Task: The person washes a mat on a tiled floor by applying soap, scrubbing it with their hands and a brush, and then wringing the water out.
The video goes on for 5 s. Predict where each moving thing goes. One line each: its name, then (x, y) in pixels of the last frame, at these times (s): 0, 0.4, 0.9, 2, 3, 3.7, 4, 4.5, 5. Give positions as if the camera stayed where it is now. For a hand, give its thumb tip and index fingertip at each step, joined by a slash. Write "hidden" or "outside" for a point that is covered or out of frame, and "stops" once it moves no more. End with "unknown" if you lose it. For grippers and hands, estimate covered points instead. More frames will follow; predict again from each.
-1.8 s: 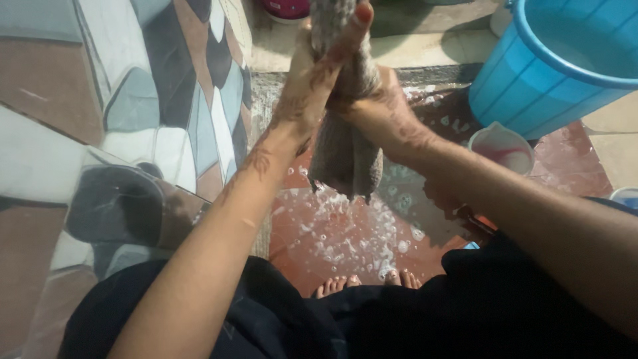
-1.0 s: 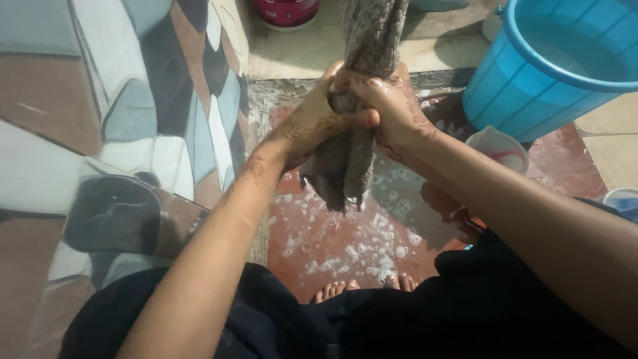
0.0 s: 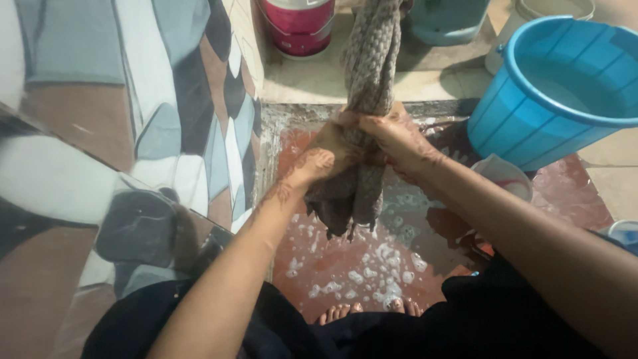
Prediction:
gray-brown woven mat: (363, 122) (361, 113) (360, 113) (360, 128) (364, 117) (334, 122) (308, 112) (320, 117) (321, 120)
left hand: (375, 154)/(366, 120) (364, 142)/(351, 126) (366, 137)/(355, 124) (386, 154)/(381, 144) (378, 154)/(362, 142) (363, 127)/(356, 118) (319, 93)/(319, 90) (321, 95)/(336, 88) (327, 94)/(332, 97)
right hand: (346, 118)/(344, 115) (346, 118)/(339, 116) (343, 117)/(337, 112) (331, 76)/(338, 85) (339, 82)/(348, 84) (341, 71)/(323, 80) (321, 135)/(323, 97) (318, 164)/(303, 167) (307, 160)/(308, 150)

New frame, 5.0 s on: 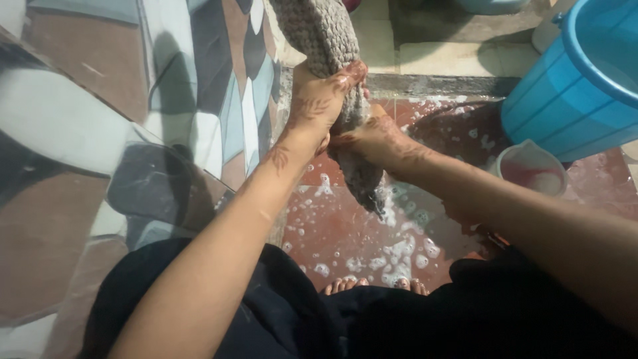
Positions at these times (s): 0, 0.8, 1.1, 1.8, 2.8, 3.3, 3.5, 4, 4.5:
gray-brown woven mat: (347, 95) (352, 75) (347, 79) (351, 86) (365, 101) (353, 101) (355, 96) (365, 84) (364, 90)
left hand: (356, 66)/(361, 70) (362, 79)/(343, 66) (366, 76)/(343, 63) (375, 85)/(353, 80) (373, 61)/(381, 63) (358, 60)/(371, 58) (360, 68)/(369, 71) (364, 82)/(369, 55) (381, 103)/(361, 83)
right hand: (328, 138)/(330, 127) (330, 142)/(348, 133) (329, 133)/(343, 144) (338, 118)/(343, 112) (375, 130)/(343, 159) (412, 42)/(335, 111) (357, 115)/(345, 139) (346, 144)/(350, 157) (344, 154)/(347, 167)

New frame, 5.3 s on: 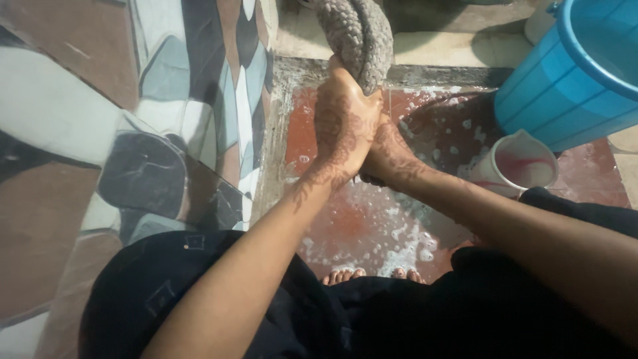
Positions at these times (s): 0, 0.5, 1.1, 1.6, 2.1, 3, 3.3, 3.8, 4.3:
gray-brown woven mat: (367, 68) (376, 69) (366, 53) (408, 47) (380, 83) (367, 82) (362, 78) stops
left hand: (380, 86)/(348, 61) (381, 96)/(353, 72) (355, 82)/(331, 37) (334, 26)/(340, 9) (330, 27)/(325, 21) (358, 120)/(354, 111) (358, 118)/(354, 136) (355, 117)/(364, 129) (356, 104)/(347, 106)
right hand: (341, 138)/(352, 150) (347, 142)/(360, 143) (380, 103)/(369, 96) (437, 35)/(393, 75) (438, 82)/(390, 121) (418, 43)/(427, 40) (421, 40)/(433, 21) (419, 44)/(431, 18) (383, 85)/(394, 19)

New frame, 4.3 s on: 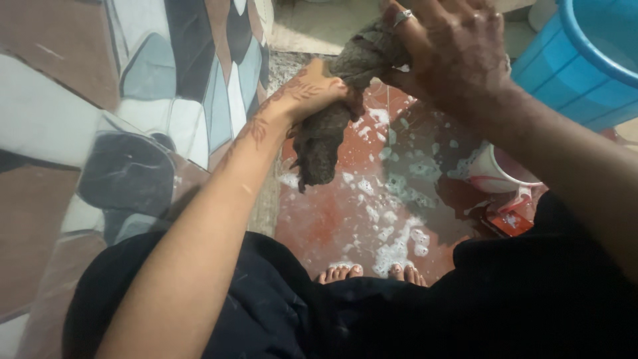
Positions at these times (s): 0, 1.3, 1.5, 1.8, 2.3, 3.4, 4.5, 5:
gray-brown woven mat: (354, 75) (422, 68) (412, 84) (411, 85) (408, 75) (391, 78) (393, 98) (356, 68)
left hand: (352, 100)/(343, 102) (335, 34)/outside (385, 51)/(373, 4) (394, 50)/(382, 7) (377, 31)/(413, 10) (385, 113)/(383, 90) (399, 104)/(405, 110) (372, 49)/(374, 51)
right hand: (377, 79)/(388, 12) (407, 63)/(408, 92) (393, 77)/(406, 120) (399, 78)/(418, 121) (407, 113)/(431, 123) (424, 78)/(423, 53) (423, 47)/(438, 17) (383, 97)/(388, 44)

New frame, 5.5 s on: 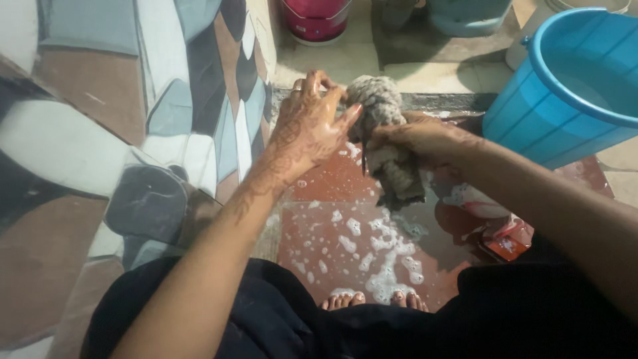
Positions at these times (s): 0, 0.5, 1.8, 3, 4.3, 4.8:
gray-brown woven mat: (384, 130) (400, 136) (360, 131) (351, 131) (295, 96) (289, 87)
left hand: (344, 139)/(343, 91) (372, 94)/(393, 77) (339, 148)/(358, 110) (339, 147)/(344, 108) (278, 118)/(266, 74) (339, 247)/(338, 232)
right hand: (376, 134)/(375, 131) (400, 139)/(396, 156) (374, 144)/(392, 136) (372, 136)/(374, 117) (363, 138)/(375, 103) (410, 213)/(431, 209)

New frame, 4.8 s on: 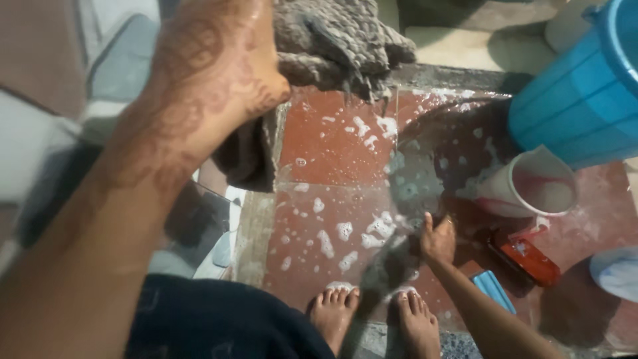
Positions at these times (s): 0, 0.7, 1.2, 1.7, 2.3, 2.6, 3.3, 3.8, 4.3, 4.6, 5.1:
gray-brown woven mat: (304, 55) (272, 96) (294, 112) (297, 124) (332, 147) (345, 143) (400, 165) (428, 162) (475, 166) (511, 158) (443, 34)
left hand: (355, 272)/(356, 255) (347, 288)/(347, 275) (350, 278)/(352, 269) (357, 280)/(357, 271) (347, 247)/(347, 231) (339, 153)/(320, 130) (403, 193)/(399, 166) (369, 176)/(383, 160) (394, 143)/(437, 98) (362, 179)/(361, 160) outside
right hand: (426, 214)/(449, 210) (284, 246)/(292, 217) (427, 179)/(447, 175) (279, 245)/(279, 220) (368, 231)/(385, 209) (278, 277)/(277, 246) (469, 161)/(449, 152) (525, 126)/(506, 128) outside/(634, 39) outside (393, 327)/(393, 304)

